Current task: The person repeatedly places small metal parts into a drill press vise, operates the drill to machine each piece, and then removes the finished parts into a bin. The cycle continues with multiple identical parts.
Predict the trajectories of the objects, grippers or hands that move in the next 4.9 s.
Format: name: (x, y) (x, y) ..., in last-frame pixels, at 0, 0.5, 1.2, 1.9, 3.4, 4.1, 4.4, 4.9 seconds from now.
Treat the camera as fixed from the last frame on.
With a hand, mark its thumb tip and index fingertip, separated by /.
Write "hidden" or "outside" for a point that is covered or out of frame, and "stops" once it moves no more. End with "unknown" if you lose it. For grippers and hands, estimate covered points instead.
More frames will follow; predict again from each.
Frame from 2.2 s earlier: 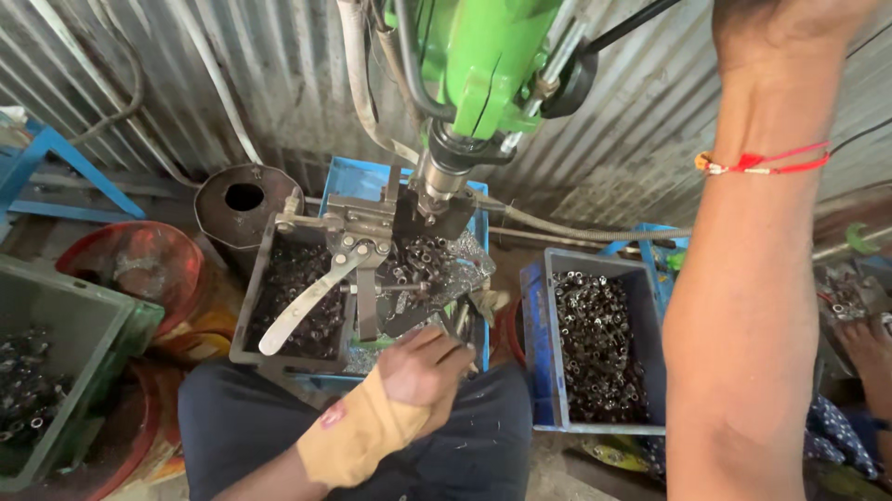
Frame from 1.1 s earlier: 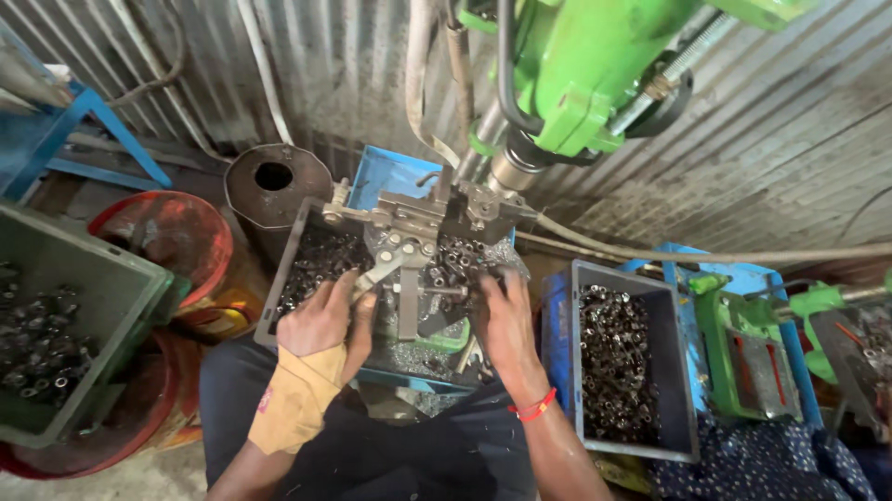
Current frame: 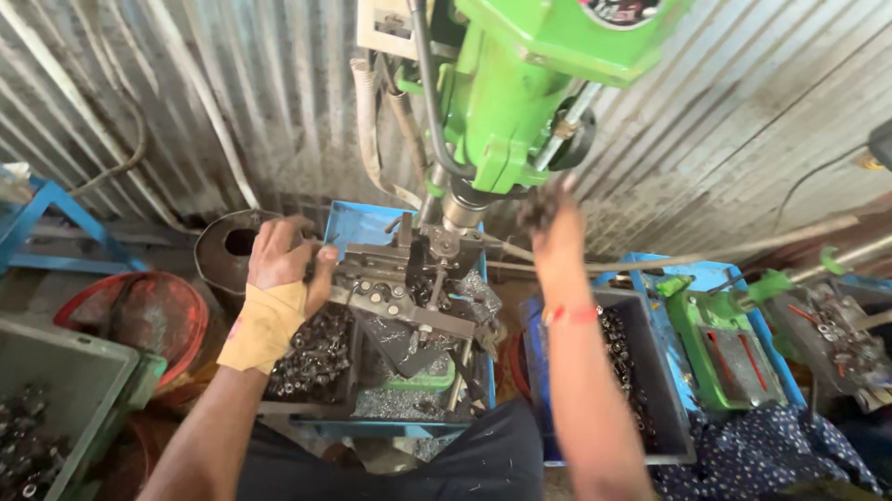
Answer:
silver toggle clamp lever: (321, 288) (322, 293) (324, 293) (326, 294) (327, 341) stops
left hand: (324, 257)/(316, 248) (328, 254)/(322, 252) (330, 252)/(318, 251) (331, 251)/(320, 249) (330, 355)/(313, 356) stops

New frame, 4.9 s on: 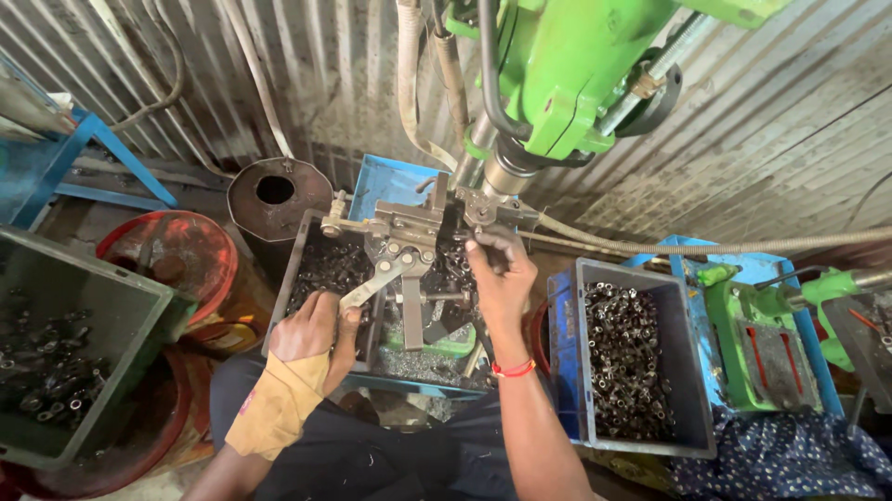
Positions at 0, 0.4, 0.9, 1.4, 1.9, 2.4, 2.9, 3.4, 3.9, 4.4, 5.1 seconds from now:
silver toggle clamp lever: (355, 296) (351, 249) (351, 249) (349, 250) (351, 252) (349, 253) (350, 273) (350, 304) (354, 303) (353, 303) (351, 252)
black drill press feed handle: hidden hidden hidden (729, 139) (721, 155) (716, 163) hidden hidden hidden hidden hidden
left hand: (351, 309)/(335, 314) (354, 216)/(345, 207) (358, 210)/(346, 214) (357, 213)/(348, 211) (357, 214)/(346, 212) (358, 214)/(346, 213) (339, 258)/(333, 220) (355, 321)/(340, 310) (356, 320)/(338, 315) (356, 319)/(339, 315) (358, 218)/(349, 211)
right hand: (471, 247)/(478, 238) (556, 207)/(560, 203) outside outside/(884, 235) outside/(833, 284) outside/(814, 297) (667, 253)/(648, 244) (495, 283)/(490, 288) (453, 309)/(473, 307) (495, 281)/(491, 275) (642, 139)/(618, 128)

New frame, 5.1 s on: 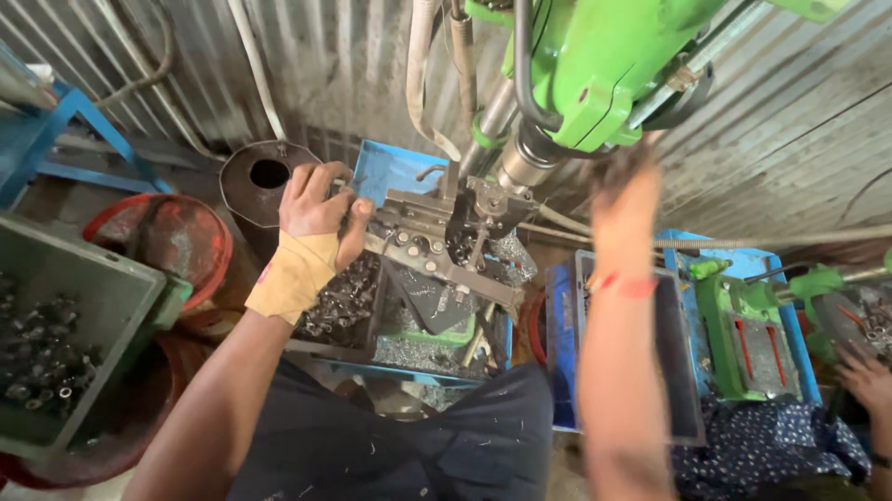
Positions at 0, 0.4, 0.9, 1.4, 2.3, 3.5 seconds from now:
silver toggle clamp lever: (360, 239) (360, 237) (361, 239) (360, 239) (359, 241) (363, 291)
black drill press feed handle: hidden hidden (770, 139) (759, 154) (732, 196) hidden
left hand: (367, 205)/(358, 198) (364, 198)/(357, 199) (362, 201)/(356, 198) (362, 201)/(353, 200) (364, 203)/(354, 200) (362, 309)/(349, 290)

